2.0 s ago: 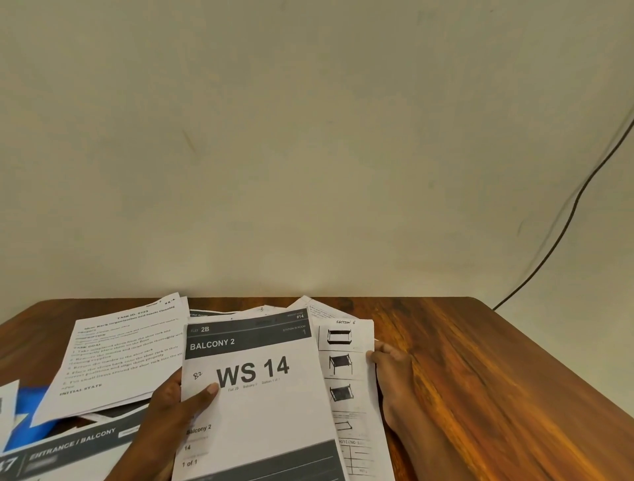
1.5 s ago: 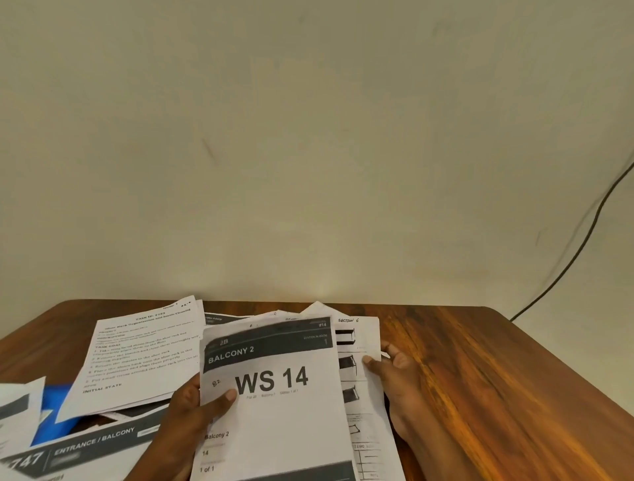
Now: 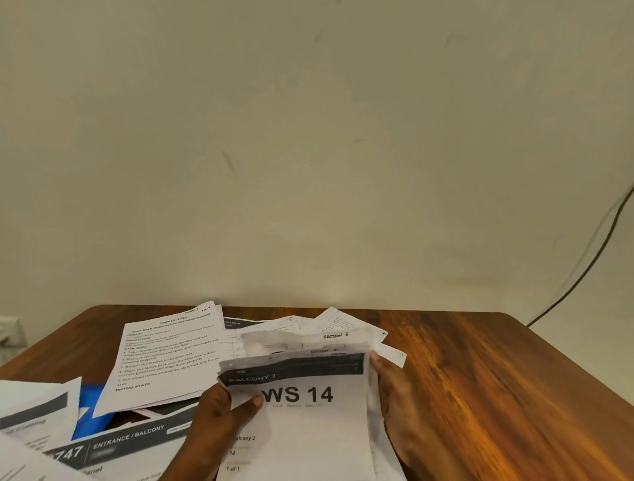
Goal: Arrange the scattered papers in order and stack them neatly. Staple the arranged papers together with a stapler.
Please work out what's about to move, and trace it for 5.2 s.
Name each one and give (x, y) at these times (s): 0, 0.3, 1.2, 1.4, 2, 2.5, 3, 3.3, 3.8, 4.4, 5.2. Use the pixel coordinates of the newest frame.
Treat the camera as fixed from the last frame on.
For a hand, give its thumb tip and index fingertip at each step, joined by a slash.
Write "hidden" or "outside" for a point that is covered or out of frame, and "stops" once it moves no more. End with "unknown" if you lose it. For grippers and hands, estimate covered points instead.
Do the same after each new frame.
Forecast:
stack of printed papers with WS 14 cover: (299, 419) (302, 423) (296, 392) (290, 386) (334, 366) (348, 361) (346, 380) (326, 395) (317, 405) (317, 431) (314, 475)
left hand: (275, 404)/(253, 412) (264, 397)/(264, 385) (285, 393)/(248, 371) (289, 421)/(237, 379) (302, 399)/(274, 380) (309, 405)/(277, 379) (319, 440)/(302, 399) (305, 427)/(295, 396) (280, 415)/(276, 384) (263, 388)/(266, 375) (279, 394)/(290, 384)
right hand: (371, 342)/(357, 344) (349, 401)/(358, 383) (321, 391)/(341, 374) (320, 401)/(341, 381) (343, 396)/(377, 373) (343, 425)/(364, 416) (380, 372)/(379, 371) (354, 395)/(364, 385) (347, 405)/(349, 394) (349, 405)/(344, 385) (280, 380)/(283, 353)

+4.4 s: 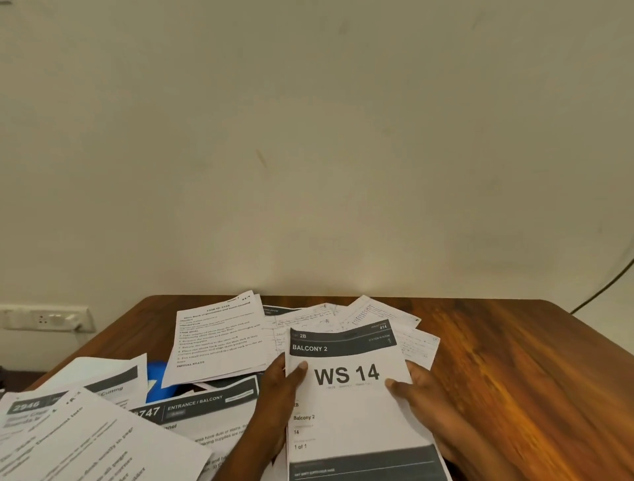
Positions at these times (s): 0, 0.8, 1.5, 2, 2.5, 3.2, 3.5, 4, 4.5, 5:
stack of printed papers with WS 14 cover: (357, 407) (357, 444) (359, 443) (360, 448) (359, 452) (359, 454) (360, 455) (358, 459) stops
left hand: (306, 366)/(308, 355) (321, 371)/(330, 363) (330, 372)/(333, 358) (316, 365)/(317, 354) (318, 367)/(318, 354) (316, 365)/(317, 352) (317, 364)/(319, 354) stops
right hand: (387, 384)/(381, 366) (321, 359)/(323, 334) (325, 358)/(326, 344) (324, 362)/(324, 351) (322, 359)/(323, 347) (319, 361)/(320, 357) stops

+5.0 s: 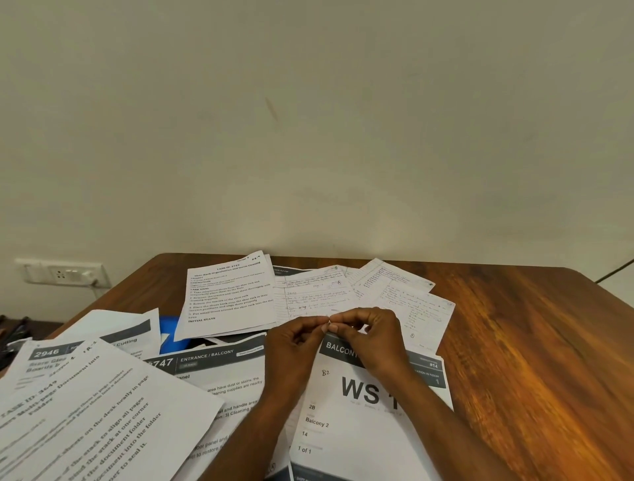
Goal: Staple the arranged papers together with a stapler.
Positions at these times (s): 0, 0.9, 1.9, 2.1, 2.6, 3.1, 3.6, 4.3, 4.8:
stack of printed papers with WS 14 cover: (367, 417) (365, 396) (367, 403) (365, 409) (366, 406) (367, 407) (367, 404) (368, 405) (373, 421)
left hand: (325, 325)/(327, 317) (296, 315)/(299, 316) (351, 338)/(350, 317) (359, 335)/(360, 325) (350, 330)/(347, 319) (352, 332)/(352, 321) (347, 329)/(346, 316) (344, 330)/(342, 319) (338, 331)/(340, 320)
right hand: (328, 321)/(332, 320) (394, 319)/(397, 312) (365, 341)/(367, 326) (363, 344)/(366, 327) (358, 325)/(358, 317) (358, 316)/(359, 306) (353, 317)/(351, 309) (355, 320)/(351, 304) (402, 388)/(408, 386)

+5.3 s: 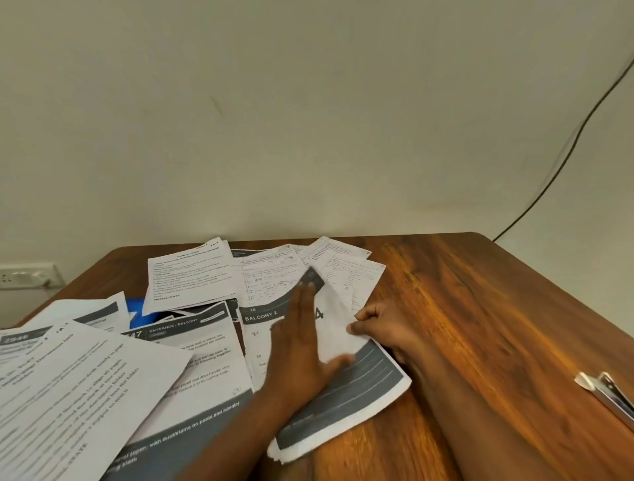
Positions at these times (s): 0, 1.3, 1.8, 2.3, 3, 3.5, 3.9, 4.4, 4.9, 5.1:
stack of printed papers with WS 14 cover: (319, 359) (304, 331) (302, 334) (301, 336) (311, 328) (317, 317) (325, 319) (326, 322) (333, 308) (339, 288)
left hand: (357, 355)/(312, 283) (329, 323)/(332, 325) (332, 325)/(331, 332) (324, 324)/(320, 329) (307, 369)/(281, 357) (291, 347)/(281, 352) (281, 369)/(277, 356) (295, 376)/(283, 349) (298, 344)/(295, 317) (293, 339)/(290, 314)
right hand: (348, 332)/(351, 328) (332, 316)/(332, 312) (330, 318)/(331, 320) (331, 315)/(331, 321) (368, 290)/(363, 293) (361, 298)/(356, 301) (376, 285)/(366, 301) (349, 329)/(369, 309) (353, 316)/(364, 312) (366, 302)/(369, 295)

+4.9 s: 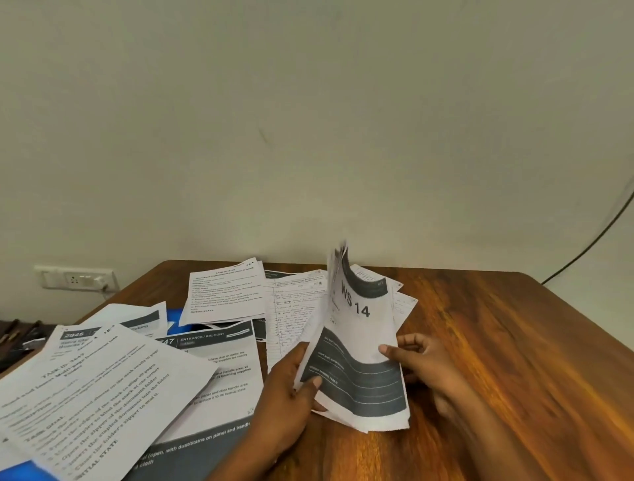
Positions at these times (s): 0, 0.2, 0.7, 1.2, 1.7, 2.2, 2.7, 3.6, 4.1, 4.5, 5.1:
stack of printed papers with WS 14 cover: (357, 339) (364, 319) (406, 323) (437, 317) (436, 317) (446, 323) (457, 345) (437, 332) (428, 332) (414, 331) (381, 344)
left hand: (319, 372)/(318, 344) (314, 366)/(313, 340) (375, 333)/(369, 319) (403, 343)/(384, 326) (396, 358)/(380, 340) (390, 349)/(383, 333) (374, 325)/(385, 291) (375, 337)/(364, 324) (363, 341)/(354, 335) (353, 344)/(347, 334) (336, 362)/(323, 352)
right hand: (377, 350)/(389, 347) (391, 337)/(396, 329) (425, 330)/(444, 316) (446, 341)/(482, 332) (434, 363)/(457, 354) (453, 333)/(472, 319) (512, 308)/(502, 293) (492, 345)/(498, 324) (479, 355)/(488, 335) (469, 369)/(471, 356) (463, 392)/(467, 387)

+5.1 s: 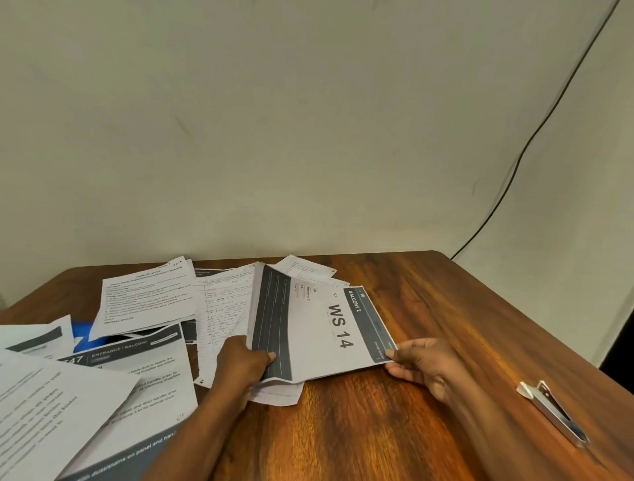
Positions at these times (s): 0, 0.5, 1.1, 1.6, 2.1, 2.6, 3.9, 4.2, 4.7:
stack of printed papers with WS 14 cover: (315, 329) (308, 338) (305, 346) (304, 348) (299, 343) (284, 333) (273, 332) stops
metal and white stapler: (554, 413) (554, 413) (554, 413) (554, 413) (526, 387) (406, 346) (373, 329) (371, 331) (369, 333)
left hand: (272, 353)/(259, 345) (297, 360)/(264, 303) (370, 363)/(373, 362) (366, 369)/(369, 366) (365, 368)/(365, 367) (349, 349)/(348, 342) (335, 353)/(338, 354) (341, 344)/(341, 353) (346, 338)/(344, 351)
right hand: (388, 361)/(392, 356) (385, 365)/(389, 359) (385, 361)/(388, 355) (440, 351)/(448, 353) (509, 381)/(531, 386) (395, 347)/(394, 336) (362, 319)/(362, 336) (359, 326)/(360, 336) (355, 329)/(357, 340)

